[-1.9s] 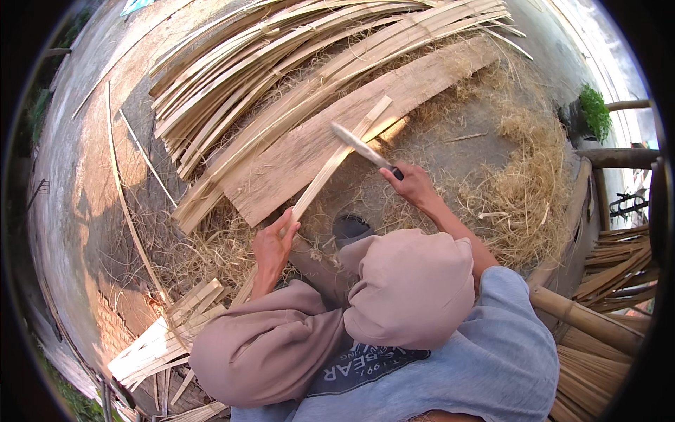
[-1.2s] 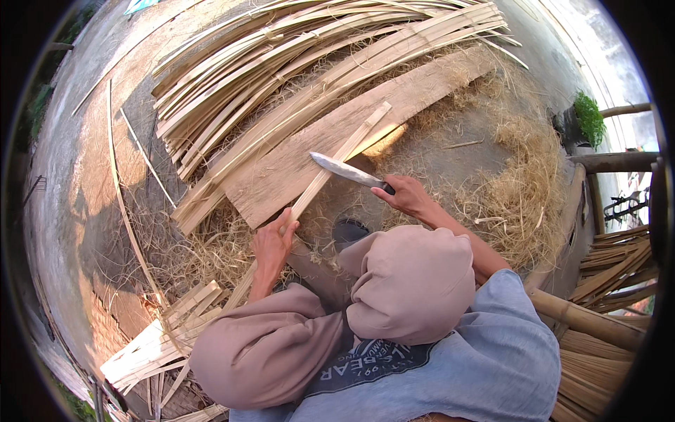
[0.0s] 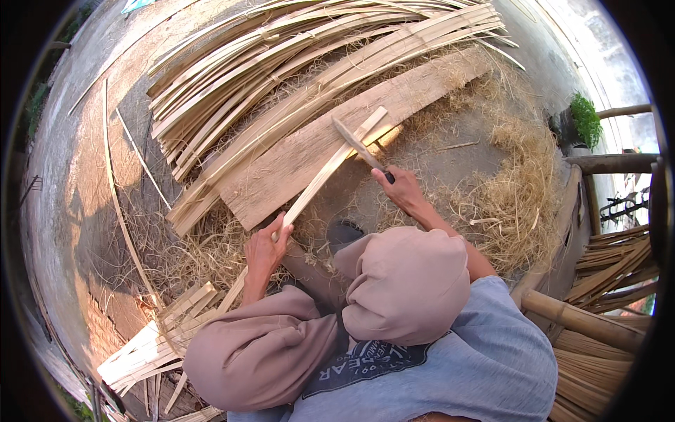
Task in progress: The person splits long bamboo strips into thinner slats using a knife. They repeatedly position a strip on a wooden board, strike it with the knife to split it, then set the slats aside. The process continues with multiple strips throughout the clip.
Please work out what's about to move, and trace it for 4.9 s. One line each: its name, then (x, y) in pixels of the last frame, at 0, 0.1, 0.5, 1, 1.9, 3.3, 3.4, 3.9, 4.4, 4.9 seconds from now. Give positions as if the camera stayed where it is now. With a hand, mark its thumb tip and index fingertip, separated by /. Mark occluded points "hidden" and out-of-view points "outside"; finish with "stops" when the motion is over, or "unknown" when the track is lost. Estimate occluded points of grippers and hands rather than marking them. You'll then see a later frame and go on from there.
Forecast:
knife with black handle: (365, 152) (333, 205) (346, 172) (346, 167) (427, 120) (334, 180) (326, 201) (353, 162) (405, 133) (376, 141)
left hand: (291, 227)/(283, 216) (288, 227)/(280, 217) (285, 228)/(280, 221) (284, 226)/(284, 233) (288, 229)/(284, 235) (297, 224)/(287, 206) (293, 223)/(283, 210) (289, 218)/(283, 218) (293, 212)/(283, 211) (303, 217)/(292, 229)
right hand: (377, 171)/(391, 182) (357, 206)/(373, 205) (371, 175)/(388, 186) (358, 184)/(375, 190) (412, 135)/(424, 157) (351, 197)/(366, 201) (348, 209)/(364, 207) (365, 187)/(383, 190) (394, 155)/(404, 169) (387, 158)/(400, 172)

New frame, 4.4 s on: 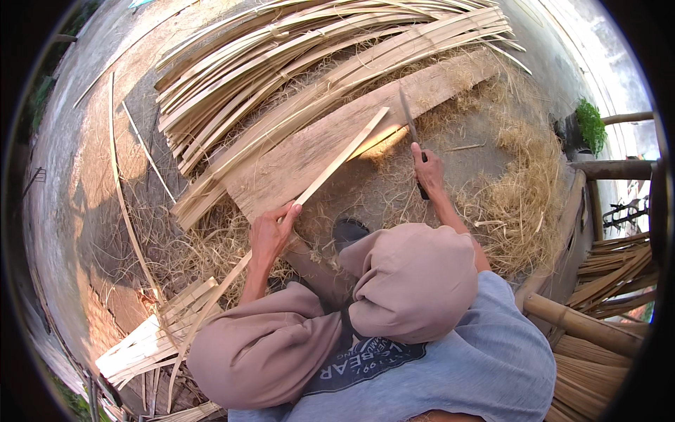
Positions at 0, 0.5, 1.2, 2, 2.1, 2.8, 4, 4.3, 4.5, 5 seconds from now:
knife with black handle: (413, 134) (385, 141) (430, 127) (421, 138) (409, 146) (373, 167) (445, 135) (372, 177) (430, 131) (415, 138)
long flat bamboo strip: (295, 207) (299, 214) (301, 214) (303, 213) (301, 213) (296, 212) (299, 214) (297, 214) (289, 214) (223, 252)
left hand: (300, 208)/(291, 207) (310, 214)/(299, 226) (306, 216)/(295, 224) (307, 217)/(298, 224) (307, 216)/(299, 223) (301, 214)/(286, 231) (303, 221)/(292, 226) (299, 217)/(290, 225) (293, 219)/(278, 234) (233, 235)/(228, 240)
right hand: (403, 156)/(412, 169) (395, 159)/(408, 173) (416, 141)/(425, 160) (415, 155)/(424, 173) (408, 161)/(420, 178) (394, 170)/(409, 182) (439, 146)/(447, 169) (394, 187)/(412, 194) (428, 138)/(437, 157) (307, 173)/(329, 159)

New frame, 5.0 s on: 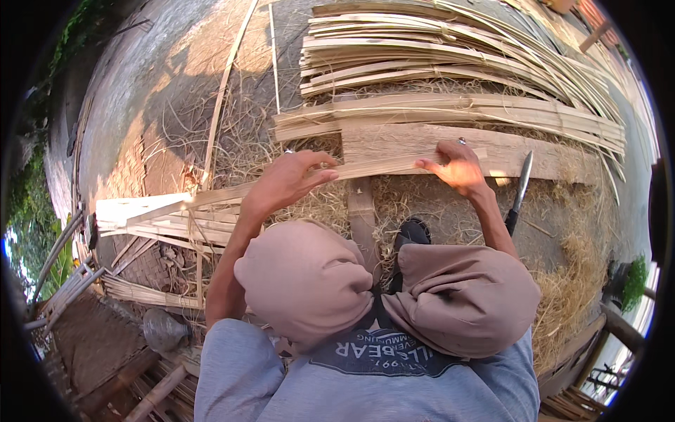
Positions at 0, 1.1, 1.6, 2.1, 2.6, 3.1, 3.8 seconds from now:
long flat bamboo strip: (301, 179) (250, 197) (250, 212) (238, 216) (222, 223) (225, 219) hidden
left hand: (338, 169)/(323, 171) (245, 205)/(241, 198) (258, 213)/(259, 212) (271, 219)/(263, 216) (203, 224)/(201, 223) (224, 258)/(216, 250) (282, 141)/(279, 132)
right hand: (421, 162)/(442, 164) (385, 191)/(387, 189) (350, 203)/(354, 205) (362, 197)/(366, 196) (371, 186)/(373, 189) (392, 176)/(393, 182) (509, 221)/(521, 218)

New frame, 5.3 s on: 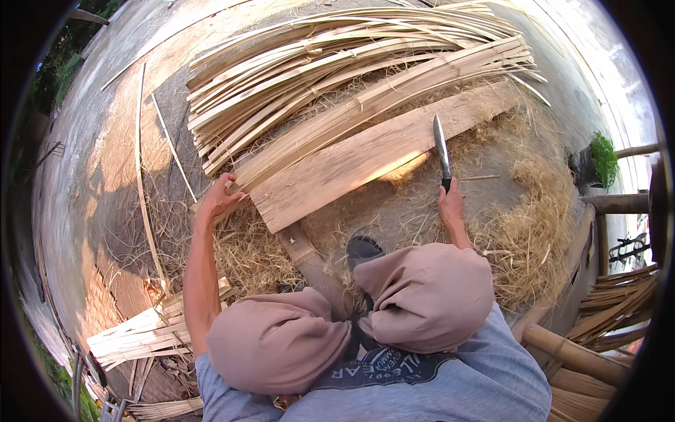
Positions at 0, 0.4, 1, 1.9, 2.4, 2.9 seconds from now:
knife with black handle: (443, 157) (442, 157) (493, 159) (425, 143) (397, 176) (385, 181)
long flat bamboo strip: (364, 114) (369, 115) (371, 112) (405, 144) (396, 157) (387, 165)
left hand: (243, 195)/(233, 180) (233, 191)/(229, 173) (234, 191)/(228, 179) (297, 246)/(289, 240) (285, 245)/(281, 264) (262, 268)/(258, 282)
right hand: (442, 188)/(453, 177) (441, 188)/(452, 177) (490, 154)/(483, 160) (429, 159)/(441, 167) (401, 196)/(412, 211) (406, 187)/(421, 201)

